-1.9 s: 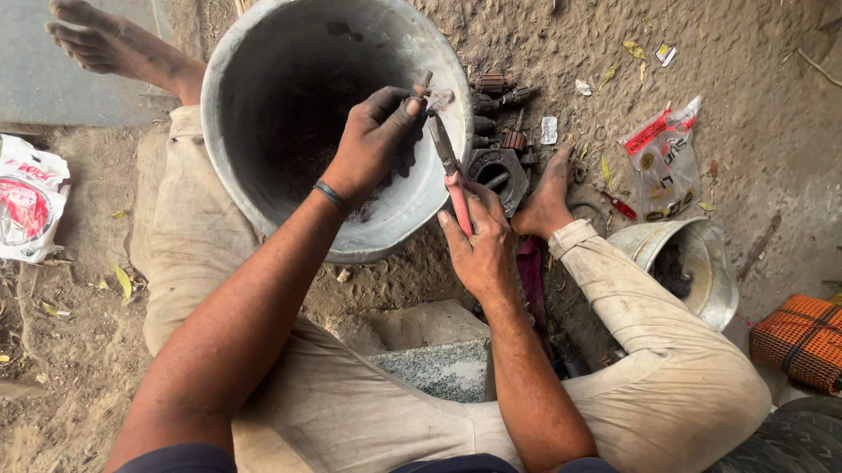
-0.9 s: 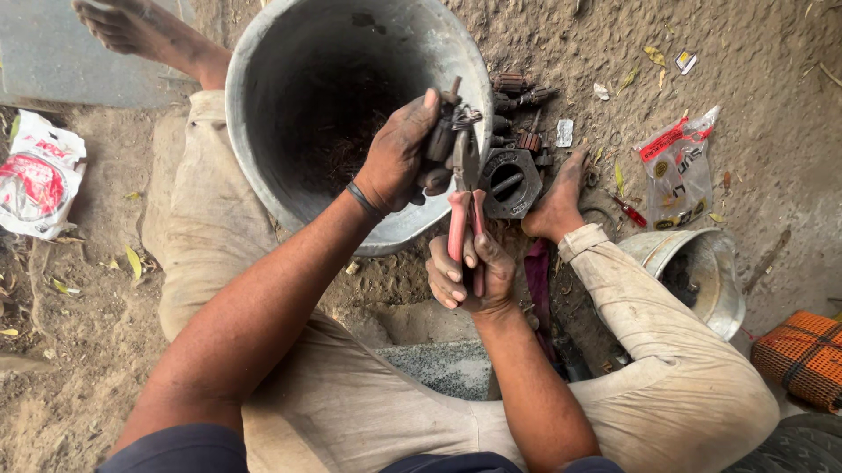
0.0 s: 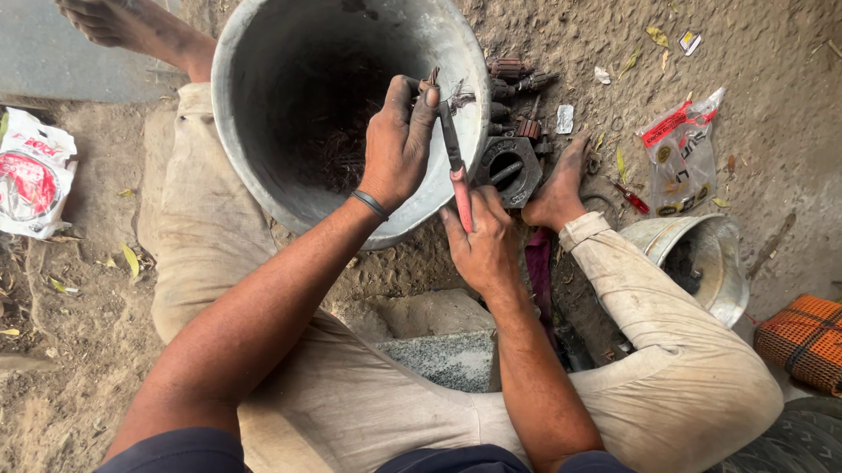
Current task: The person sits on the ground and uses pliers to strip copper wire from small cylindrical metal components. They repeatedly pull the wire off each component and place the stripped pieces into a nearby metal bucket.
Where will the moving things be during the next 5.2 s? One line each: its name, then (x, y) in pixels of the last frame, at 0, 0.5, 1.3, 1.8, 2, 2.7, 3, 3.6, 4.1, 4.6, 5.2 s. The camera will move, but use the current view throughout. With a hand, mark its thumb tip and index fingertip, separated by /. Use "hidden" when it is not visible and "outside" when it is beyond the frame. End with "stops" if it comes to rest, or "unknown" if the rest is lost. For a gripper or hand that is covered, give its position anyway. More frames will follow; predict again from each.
pliers with pink-red handles: (457, 167) (458, 204) (442, 187) (454, 174) (449, 189) (475, 185) (461, 176) (473, 160) (471, 183) (458, 181) (466, 182)
small cylindrical motor armature with copper windings: (421, 114) (440, 156) (389, 83) (414, 109) (410, 107) (430, 93) (423, 97) (426, 117) (423, 127) (443, 121) (425, 112)
left hand: (434, 92)/(424, 103) (420, 88)/(447, 150) (374, 36)/(407, 52) (434, 88)/(411, 104) (412, 69)/(422, 98) (444, 97)/(445, 96) (432, 85)/(437, 97) (426, 92)/(435, 121) (432, 93)/(436, 137) (424, 87)/(447, 134) (447, 110)/(427, 111)
right hand: (443, 213)/(457, 199) (486, 256)/(470, 273) (443, 237)/(437, 212) (449, 212)/(464, 203) (451, 227)/(437, 198) (490, 229)/(472, 247) (462, 227)/(444, 221) (465, 201)/(479, 164) (465, 220)/(458, 190) (457, 231)/(444, 238) (461, 221)/(460, 223)

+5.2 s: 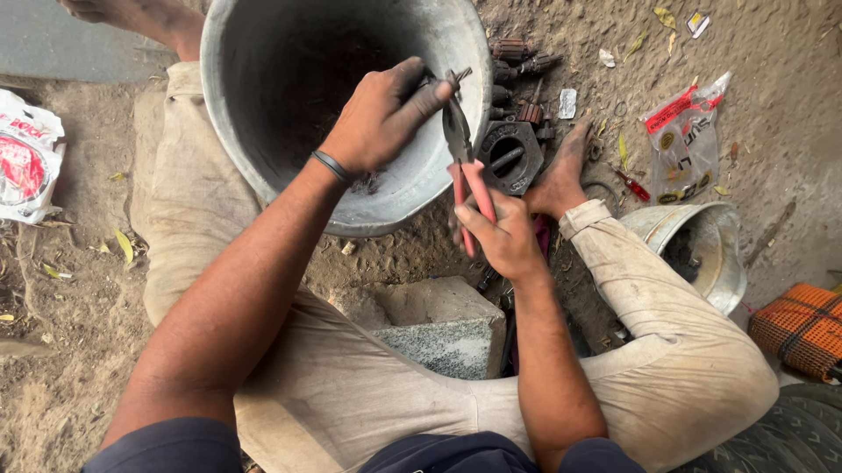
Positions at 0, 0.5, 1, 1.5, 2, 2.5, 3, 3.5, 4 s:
pliers with pink-red handles: (466, 168) (481, 199) (456, 169) (456, 165) (458, 183) (462, 154) (464, 194) (455, 157) (462, 170)
small cylindrical motor armature with copper windings: (424, 95) (435, 130) (424, 100) (419, 96) (431, 104) (423, 87) (423, 121) (426, 94) (428, 92)
left hand: (446, 93)/(426, 95) (444, 83)/(453, 135) (419, 61)/(432, 106) (435, 82)/(409, 101) (413, 54)/(454, 108) (436, 69)/(421, 90) (425, 62)/(438, 128) (412, 47)/(432, 102) (435, 71)/(432, 99)
right hand: (460, 208)/(459, 210) (501, 248)/(471, 233) (465, 229)/(440, 214) (451, 207)/(461, 194) (475, 229)/(458, 238) (453, 201)/(462, 173) (479, 240)/(442, 220) (451, 211)/(444, 190) (452, 212)/(448, 179)

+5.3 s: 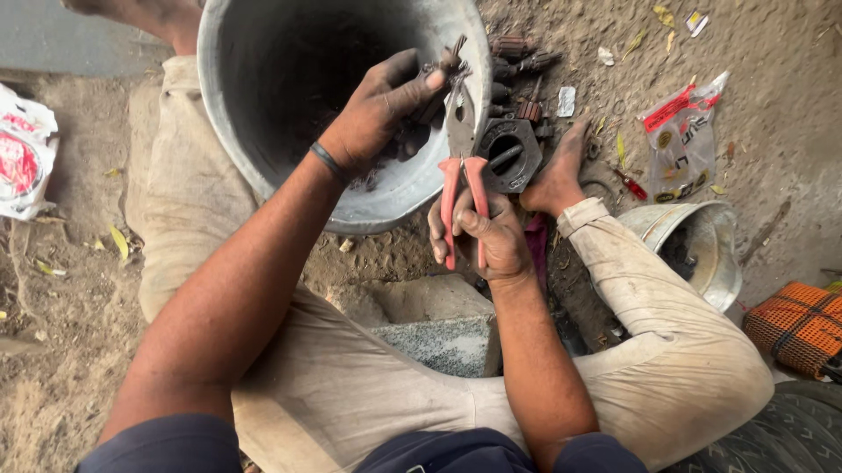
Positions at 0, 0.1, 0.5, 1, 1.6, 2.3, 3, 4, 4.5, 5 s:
pliers with pink-red handles: (462, 166) (459, 163) (472, 152) (466, 154) (470, 195) (455, 174) (461, 151) (474, 186) (459, 156) (479, 186)
small cylindrical motor armature with copper windings: (432, 92) (432, 88) (422, 83) (429, 95) (426, 126) (432, 107) (427, 91) (443, 106) (428, 94) (438, 101)
left hand: (430, 68)/(440, 92) (431, 63)/(440, 91) (407, 44)/(427, 77) (440, 72)/(438, 86) (419, 72)/(459, 110) (410, 61)/(455, 99) (437, 116)/(430, 76) (449, 143)/(465, 97) (413, 116)/(418, 78) (446, 141)/(463, 91)
right hand: (463, 218)/(461, 229) (454, 213)/(451, 220) (460, 203)/(462, 167) (456, 200)/(466, 166) (498, 246)/(480, 259) (470, 219)/(455, 236) (445, 194)/(454, 159) (502, 229)/(478, 216) (446, 209)/(452, 169) (506, 241)/(489, 247)

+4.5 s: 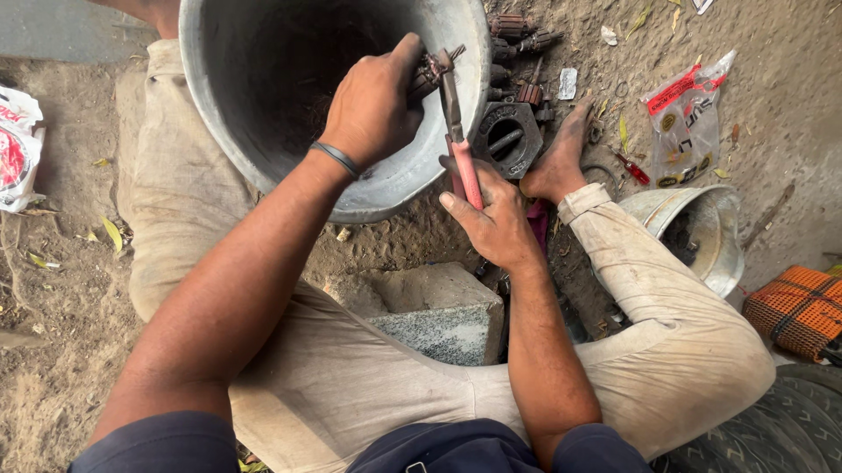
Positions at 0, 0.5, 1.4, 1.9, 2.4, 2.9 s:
pliers with pink-red handles: (457, 142) (476, 173) (469, 174) (463, 154) (458, 148) (463, 142)
small cylindrical motor armature with copper windings: (424, 78) (434, 85) (417, 85) (412, 63) (426, 65) (420, 70)
left hand: (408, 100)/(413, 61) (443, 126)/(460, 74) (431, 132)/(453, 90) (426, 74)/(421, 50) (427, 68)/(422, 37) (430, 76)/(420, 57)
right hand: (443, 197)/(449, 156) (504, 230)/(487, 236) (485, 222)/(463, 211) (484, 202)/(468, 218) (460, 188)/(451, 204) (457, 191)/(451, 201)

